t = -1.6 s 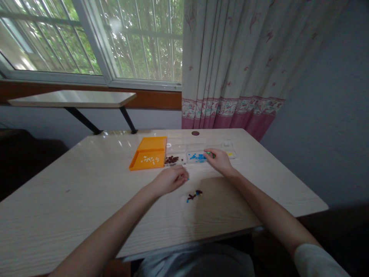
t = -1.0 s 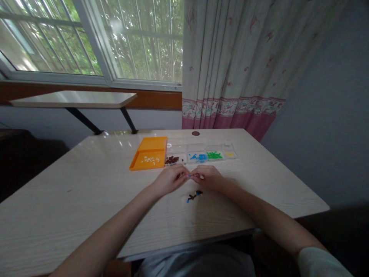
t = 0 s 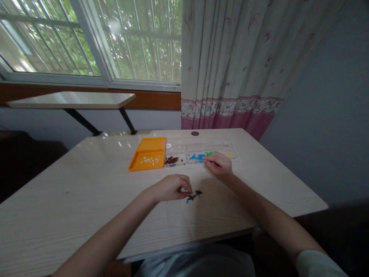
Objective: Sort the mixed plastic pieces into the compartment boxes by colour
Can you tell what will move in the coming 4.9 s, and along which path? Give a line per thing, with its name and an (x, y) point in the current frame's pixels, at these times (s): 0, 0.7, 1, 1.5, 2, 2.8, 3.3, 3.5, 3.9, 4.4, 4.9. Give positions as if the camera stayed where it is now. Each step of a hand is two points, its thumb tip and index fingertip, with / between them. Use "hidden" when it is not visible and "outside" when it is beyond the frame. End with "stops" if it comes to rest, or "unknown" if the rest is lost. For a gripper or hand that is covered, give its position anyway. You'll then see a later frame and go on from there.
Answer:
small brown plastic piece: (190, 196) (190, 196) (192, 194) (191, 173) (189, 171) (180, 160) (177, 158) (171, 156) hidden hidden hidden
small brown plastic piece: hidden hidden hidden hidden hidden (195, 191) (193, 182) (193, 181) (191, 172) (190, 172) (178, 155)
left hand: (188, 195)/(193, 196) (188, 197)/(193, 198) (190, 193)/(194, 195) (191, 175)/(190, 177) (188, 172)/(189, 172) (178, 163)/(179, 162) (176, 161)/(176, 160) (170, 158)/(170, 157) (187, 175)/(188, 174) (187, 173)/(189, 174) (175, 159)/(175, 157)
right hand: (205, 162)/(202, 161) (201, 164)/(200, 165) (198, 174)/(198, 176) (194, 176)/(193, 174) (196, 183)/(196, 179) (199, 192)/(195, 190) (198, 182)/(195, 185) (197, 180)/(196, 183) (195, 173)/(194, 174) (194, 173)/(193, 172) (195, 190)/(194, 189)

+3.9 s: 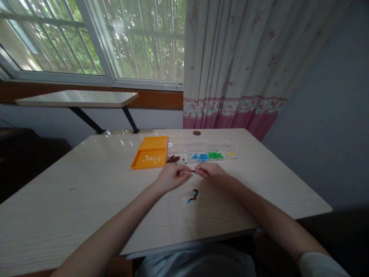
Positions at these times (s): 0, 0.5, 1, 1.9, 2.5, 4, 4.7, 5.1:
small brown plastic piece: (193, 171) (192, 171) (180, 155) (181, 156) (174, 152) hidden hidden hidden
small brown plastic piece: hidden hidden hidden hidden (198, 182) (180, 157) (180, 156) (169, 154)
left hand: (189, 174)/(190, 173) (189, 173)/(190, 173) (177, 158)/(178, 156) (176, 161)/(178, 158) (172, 156)/(172, 155) (179, 161)/(179, 158) (178, 160)/(179, 157) (172, 157)/(170, 154)
right hand: (197, 172)/(195, 173) (196, 172)/(195, 172) (196, 189)/(196, 188) (198, 180)/(199, 180) (203, 182)/(198, 182) (204, 190)/(198, 188) (203, 191)/(198, 191) (203, 191)/(198, 191)

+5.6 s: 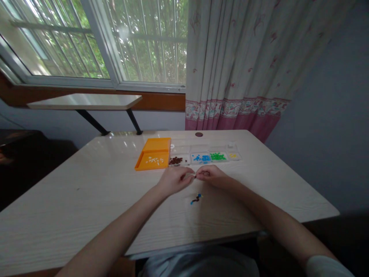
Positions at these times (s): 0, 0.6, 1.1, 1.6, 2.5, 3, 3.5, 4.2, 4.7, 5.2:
small brown plastic piece: (195, 176) (195, 174) (184, 159) (184, 159) (180, 159) hidden hidden hidden hidden hidden
small white plastic piece: hidden hidden hidden hidden hidden hidden (195, 178) (195, 173) (190, 168) (181, 157)
left hand: (191, 176)/(192, 174) (192, 177)/(194, 175) (182, 163)/(182, 161) (182, 163)/(182, 160) (180, 164)/(180, 164) (188, 176)/(190, 177) (189, 178)/(192, 178) (194, 175)/(194, 176) (189, 170)/(188, 169) (180, 162)/(180, 160)
right hand: (196, 177)/(196, 179) (196, 175)/(195, 176) (199, 193)/(198, 189) (198, 192)/(198, 189) (204, 190)/(199, 190) (204, 190)/(199, 191) (197, 180)/(195, 179) (197, 175)/(195, 173) (198, 172)/(197, 171) (204, 198)/(202, 195)

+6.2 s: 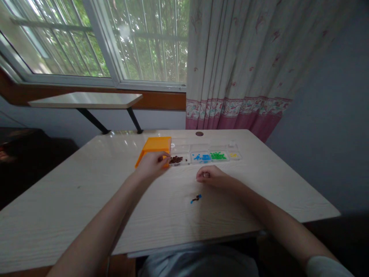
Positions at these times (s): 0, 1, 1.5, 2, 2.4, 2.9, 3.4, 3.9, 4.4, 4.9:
small white plastic piece: (197, 179) (194, 172) (181, 155) (180, 155) hidden hidden hidden hidden hidden hidden
small blue plastic piece: (200, 195) (200, 195) (198, 194) (199, 194) (198, 195) (195, 181) (194, 179) (194, 183) stops
left hand: (168, 158)/(168, 158) (193, 174)/(192, 175) (180, 159)/(179, 158) (178, 157)/(177, 156) (146, 156)/(145, 156) (170, 162)/(170, 165) (196, 179)/(194, 181) (193, 184)/(194, 185) (191, 185)/(192, 186) (193, 177)/(192, 178)
right hand: (198, 180)/(198, 181) (196, 174)/(195, 175) (202, 201)/(200, 194) (202, 199)/(200, 195) (202, 199)/(198, 196) (196, 182)/(196, 180) (198, 179)/(195, 177) (197, 185)/(195, 183) (198, 183)/(196, 181) (196, 178)/(196, 177)

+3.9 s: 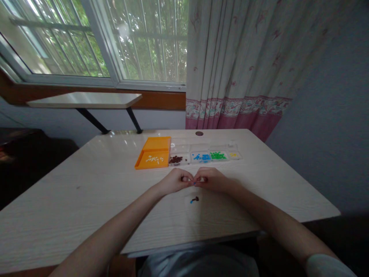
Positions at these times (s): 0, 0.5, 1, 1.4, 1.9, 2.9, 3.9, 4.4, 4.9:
small blue plastic piece: (194, 183) (193, 185) (193, 185) (193, 185) (193, 185) (193, 186) (192, 179) (193, 175) (192, 173)
small white plastic piece: hidden (194, 182) (193, 176) (193, 176) (195, 173) (186, 160) hidden hidden hidden
left hand: (193, 184)/(194, 185) (191, 185)/(192, 186) (193, 177)/(192, 178) (193, 178)/(192, 178) (192, 175)/(193, 176) (183, 163)/(183, 162) (160, 156)/(163, 157) (192, 176)/(192, 176) (191, 176)/(191, 176)
right hand: (197, 185)/(195, 183) (197, 183)/(196, 181) (196, 178)/(196, 177) (195, 178)/(195, 177) (194, 175)/(195, 176) (198, 187)/(193, 185) (195, 180)/(193, 179) (193, 176)/(194, 175) (193, 177)/(193, 174)

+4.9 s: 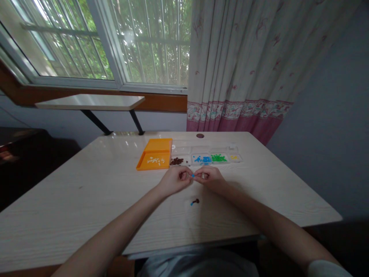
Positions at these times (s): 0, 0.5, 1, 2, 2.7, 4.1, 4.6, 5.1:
small blue plastic piece: (193, 175) (208, 159) hidden hidden hidden hidden hidden hidden
small brown plastic piece: (198, 201) hidden hidden (193, 172) (195, 174) (175, 157) hidden hidden
small brown plastic piece: hidden hidden hidden (197, 200) (197, 200) (196, 193) (197, 174) (196, 176)
left hand: (192, 178)/(192, 178) (198, 202)/(200, 196) (200, 206)/(202, 207) (194, 174)/(192, 174) (193, 175)/(194, 174) (174, 159)/(176, 157) (192, 177)/(195, 177) (194, 178)/(195, 178)
right hand: (194, 179)/(194, 176) (208, 163)/(207, 160) (210, 162)/(208, 159) (195, 176)/(193, 173) (195, 174)/(195, 177) (200, 192)/(196, 193) (198, 176)/(198, 175) (197, 177)/(197, 176)

